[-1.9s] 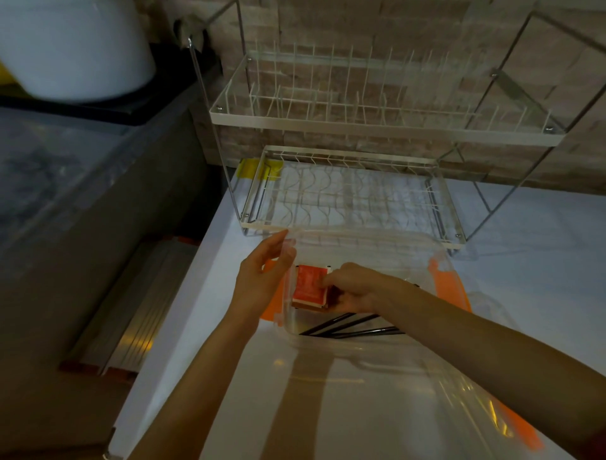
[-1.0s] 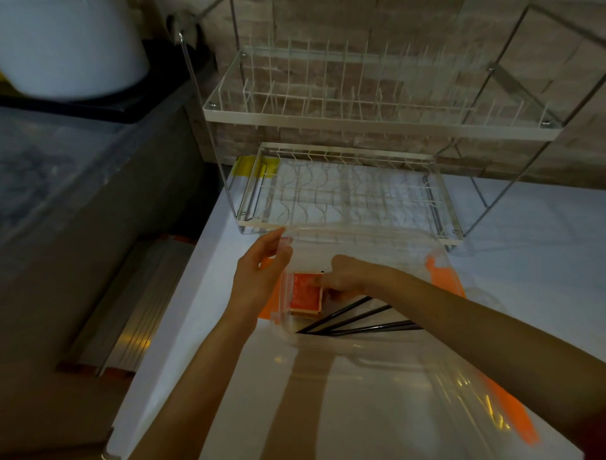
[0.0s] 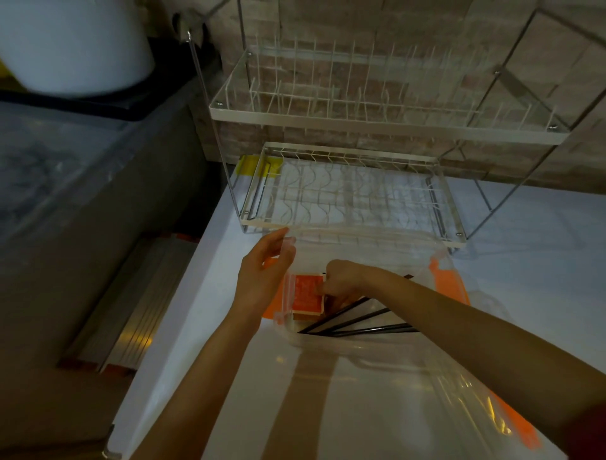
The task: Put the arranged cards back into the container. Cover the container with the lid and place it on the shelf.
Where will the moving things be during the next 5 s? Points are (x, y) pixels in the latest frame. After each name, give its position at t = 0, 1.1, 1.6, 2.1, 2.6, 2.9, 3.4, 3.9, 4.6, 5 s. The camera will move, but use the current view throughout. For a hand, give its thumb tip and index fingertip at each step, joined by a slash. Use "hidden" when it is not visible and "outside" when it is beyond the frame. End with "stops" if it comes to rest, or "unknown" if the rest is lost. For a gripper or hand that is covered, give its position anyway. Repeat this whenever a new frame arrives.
black chopsticks: (357, 323) (387, 335) stops
clear drinking glass: hidden hidden (395, 307) (390, 299) (358, 285) (353, 287) (356, 293) stops
left hand: (291, 239)/(291, 222) (291, 238)/(288, 221) (293, 234)/(288, 218) (292, 235)/(288, 218) (292, 235)/(288, 218) (292, 235)/(288, 219) (300, 226)/(288, 195) (383, 244)/(355, 169) (603, 352)/(582, 260) (543, 428)/(496, 349)
right hand: (316, 288)/(326, 300) (364, 318)/(353, 317) (391, 298)/(392, 294) (391, 276)/(386, 273) (372, 267)/(376, 277) (373, 274)/(377, 286) (368, 247)/(366, 243) (404, 260)/(428, 192) (563, 338)/(603, 270) (540, 392)/(563, 340)

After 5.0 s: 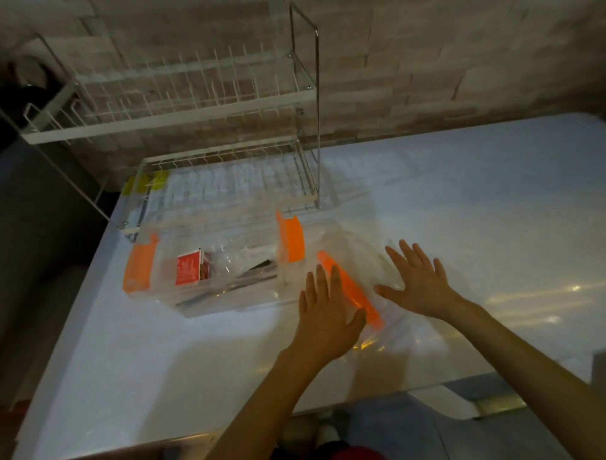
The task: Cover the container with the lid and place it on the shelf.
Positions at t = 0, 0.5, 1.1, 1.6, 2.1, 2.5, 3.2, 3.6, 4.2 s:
clear lid with orange handle: (350, 289) (358, 291) (393, 264) (319, 213) (214, 214) (215, 245) (219, 237) stops
left hand: (363, 306)/(329, 263) (351, 313)/(310, 289) (367, 262)/(362, 253) (272, 220)/(280, 222) (133, 224)/(149, 221) (112, 221)/(138, 227) (141, 218)/(140, 212) (148, 224)/(145, 220) (148, 229)/(155, 239)
right hand: (372, 285)/(387, 243) (384, 301)/(399, 265) (426, 270)/(439, 247) (363, 207)/(392, 168) (286, 196)/(288, 181) (265, 188)/(269, 169) (267, 195)/(278, 186) (266, 199)/(277, 190) (267, 217)/(275, 224)

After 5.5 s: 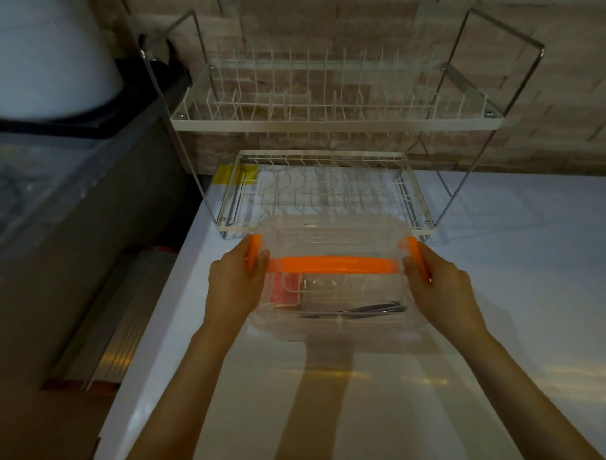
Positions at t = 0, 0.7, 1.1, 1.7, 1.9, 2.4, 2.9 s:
clear lid with orange handle: (332, 266) (332, 266) (336, 239) (334, 200) (335, 191) (332, 166) (327, 153)
clear container with orange latches: (334, 285) (335, 285) (340, 262) (339, 231) (340, 221) (336, 194) (331, 185)
left hand: (261, 239)/(258, 233) (258, 246)/(270, 269) (257, 221)/(273, 236) (251, 183)/(275, 200) (250, 176)/(275, 192) (261, 145)/(283, 152) (266, 136)/(272, 142)
right hand: (408, 250)/(405, 232) (415, 256)/(403, 273) (422, 228)/(405, 248) (424, 187)/(401, 211) (425, 178)/(402, 203) (410, 165)/(395, 174) (394, 147)/(383, 161)

